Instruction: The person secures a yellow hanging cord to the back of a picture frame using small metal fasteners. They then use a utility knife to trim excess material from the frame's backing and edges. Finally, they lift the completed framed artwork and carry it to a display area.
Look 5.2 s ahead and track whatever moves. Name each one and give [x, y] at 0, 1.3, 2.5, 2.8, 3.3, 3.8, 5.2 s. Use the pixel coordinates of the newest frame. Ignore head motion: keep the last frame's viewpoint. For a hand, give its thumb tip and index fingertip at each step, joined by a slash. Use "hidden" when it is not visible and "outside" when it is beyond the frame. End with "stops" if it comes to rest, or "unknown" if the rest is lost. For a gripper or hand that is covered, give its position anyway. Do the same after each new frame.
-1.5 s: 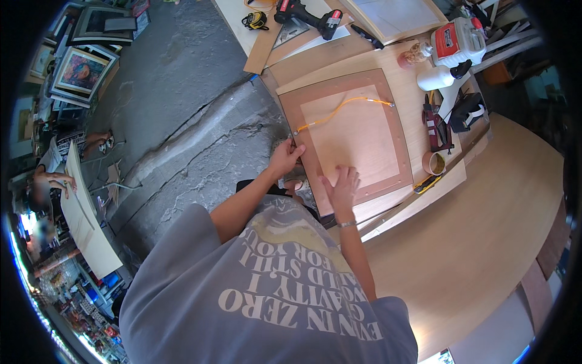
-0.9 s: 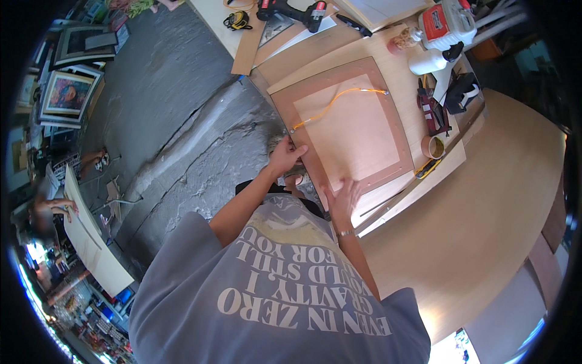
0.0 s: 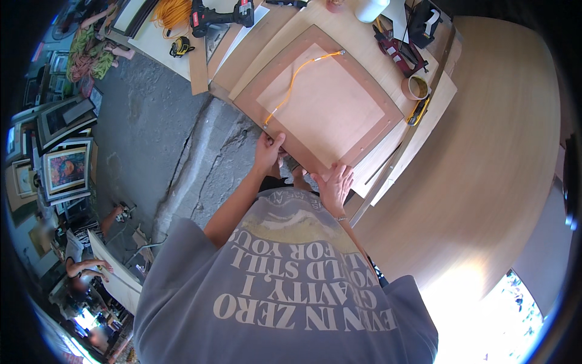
wooden picture frame with yellow cord: [322, 102] [319, 105] [312, 100] stops
brown tape roll: [415, 88] [415, 88] [415, 88] [415, 88] [415, 88] [348, 122] [292, 209]
left hand: [282, 133]/[278, 129] [302, 162]/[300, 157] [250, 90]/[247, 85] [245, 78]/[236, 77] [241, 119]/[234, 119] [319, 132]/[321, 119] [332, 153]/[330, 150]
right hand: [315, 178]/[339, 167] [365, 87]/[379, 85] [345, 137]/[348, 150] [356, 140]/[359, 145] [410, 111]/[415, 97] [358, 155]/[354, 141] [292, 219]/[287, 217]

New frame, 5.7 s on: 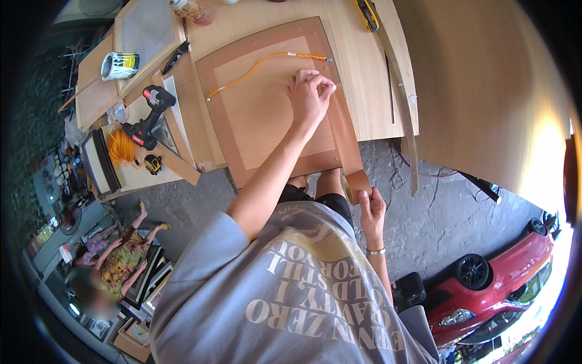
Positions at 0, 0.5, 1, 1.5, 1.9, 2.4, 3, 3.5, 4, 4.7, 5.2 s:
brown tape roll: [356, 187] [355, 180] [355, 180] [354, 180] [346, 181] [344, 184] [346, 176] [347, 175] [349, 176] [350, 176] hidden
left hand: [332, 88]/[329, 88] [332, 82]/[327, 83] [332, 83]/[327, 83] [324, 76]/[309, 68] [335, 103]/[343, 87] [334, 100]/[342, 85] [343, 211]/[342, 203] [338, 160]/[341, 157] [334, 152]/[332, 147] [334, 149]/[323, 148] [351, 140]/[331, 152]
right hand: [363, 192]/[362, 201] [360, 185]/[357, 194] [360, 185]/[357, 194] [359, 185]/[356, 195] [355, 187]/[355, 195] [351, 187]/[352, 193] [354, 157]/[363, 152] [345, 110]/[359, 105] [335, 115]/[357, 84] [336, 117]/[361, 83] [342, 98]/[351, 88]

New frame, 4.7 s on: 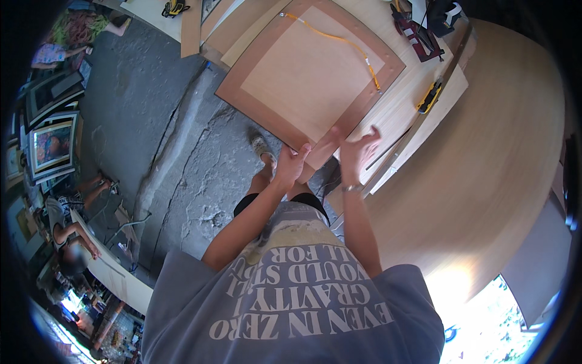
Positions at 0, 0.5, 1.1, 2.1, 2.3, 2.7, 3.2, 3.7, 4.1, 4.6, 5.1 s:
brown tape roll: [304, 173] hidden hidden [309, 170] [306, 171] [306, 171] [304, 172] [306, 168] [308, 163] stops
yellow and black utility knife: [430, 97] [430, 97] [430, 97] [430, 97] [430, 97] [430, 97] [430, 97] [434, 90] [420, 103] [321, 169] [321, 166]
left hand: [309, 144]/[299, 135] [325, 151]/[299, 144] [324, 151]/[300, 140] [317, 146]/[297, 139] [314, 146]/[298, 138] [310, 147]/[300, 137] [305, 145]/[297, 137] [314, 150]/[298, 142] [314, 152]/[300, 141] [313, 161]/[297, 143] [314, 161]/[305, 146]
right hand: [336, 126]/[374, 127] [350, 121]/[360, 122] [356, 109]/[367, 113] [332, 135]/[357, 137] [358, 101]/[387, 108] [329, 128]/[380, 122] [312, 157]/[364, 145] [426, 90]/[439, 96] [413, 110]/[417, 106] [327, 169]/[323, 155] [329, 170]/[324, 155]

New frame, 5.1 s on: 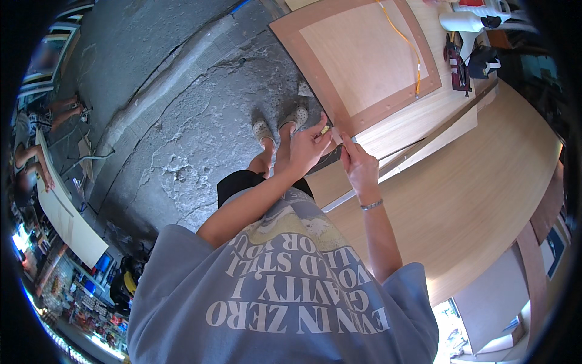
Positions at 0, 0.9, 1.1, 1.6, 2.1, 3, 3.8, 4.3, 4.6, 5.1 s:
wooden picture frame with yellow cord: [359, 57] [359, 57] [359, 57] [359, 57] [359, 57] [423, 57] [454, 135] [383, 95] [356, 72] [300, 44]
brown tape roll: [326, 137] [315, 130] [312, 128] [308, 38] outside outside stops
yellow and black utility knife: [342, 142] [437, 117] [445, 106] [449, 117] stops
left hand: [331, 135]/[325, 118] [315, 151]/[324, 119] [321, 145]/[346, 120] [282, 79]/[280, 49] outside outside [373, 36]/[387, 62] outside/[290, 11] [225, 11]/[248, 15] [178, 67]/[189, 58]
right hand: [344, 149]/[344, 133] [426, 115]/[445, 113] [418, 105]/[437, 103] [361, 107]/[380, 97] [420, 56]/[391, 45] [523, 59]/[504, 32] unknown

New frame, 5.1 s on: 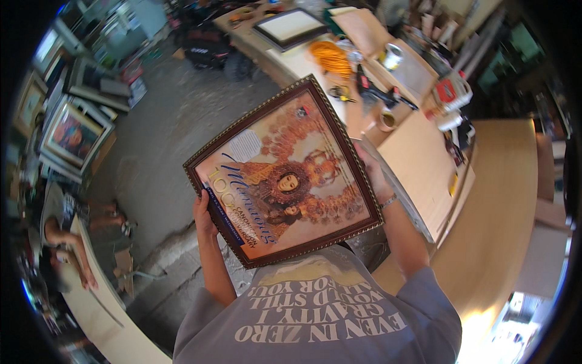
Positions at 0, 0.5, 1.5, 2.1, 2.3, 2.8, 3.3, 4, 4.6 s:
wooden picture frame with yellow cord: [286, 177] [272, 187] [214, 143] [182, 125] [171, 115] [168, 85] [140, 102] [120, 117] [111, 126]
left hand: [205, 189]/[213, 184] [197, 210]/[209, 201] [167, 174]/[182, 172] [150, 151]/[163, 151] [144, 138]/[155, 139] [145, 164]/[150, 168] [123, 112]/[118, 111] [116, 118]/[112, 111] [106, 119]/[105, 121]
right hand: [358, 140]/[335, 148] [322, 135]/[305, 149] [224, 100]/[224, 109] [171, 79]/[173, 94] [158, 80]/[164, 87] [161, 80]/[169, 80] [141, 94]/[145, 91] [116, 116]/[114, 117] [134, 65]/[139, 63]

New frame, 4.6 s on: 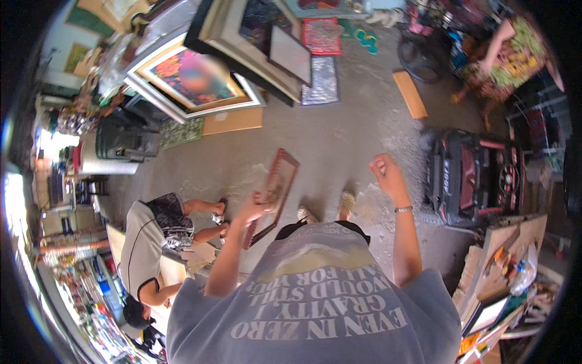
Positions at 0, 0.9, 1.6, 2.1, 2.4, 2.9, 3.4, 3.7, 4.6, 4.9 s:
wooden picture frame with yellow cord: [271, 197] [262, 163] [283, 161] [294, 164] [300, 163] [300, 162] [306, 163] [317, 158] [300, 113] [282, 104]
left hand: [271, 206]/[266, 195] [203, 182]/[212, 165] [224, 157]/[235, 165] [231, 163]/[243, 170] [234, 168]/[246, 171] [233, 173]/[244, 173] [244, 159]/[257, 166] [257, 148]/[267, 155] [290, 112]/[287, 111] [278, 106]/[270, 105]
right hand: [371, 168]/[378, 161] [329, 147]/[312, 152] [351, 146]/[336, 150] [363, 147]/[348, 151] [371, 145]/[357, 149] [373, 142]/[360, 146] [377, 142]/[363, 149] [389, 145]/[374, 151] [384, 164]/[383, 169] [389, 207]/[387, 215]

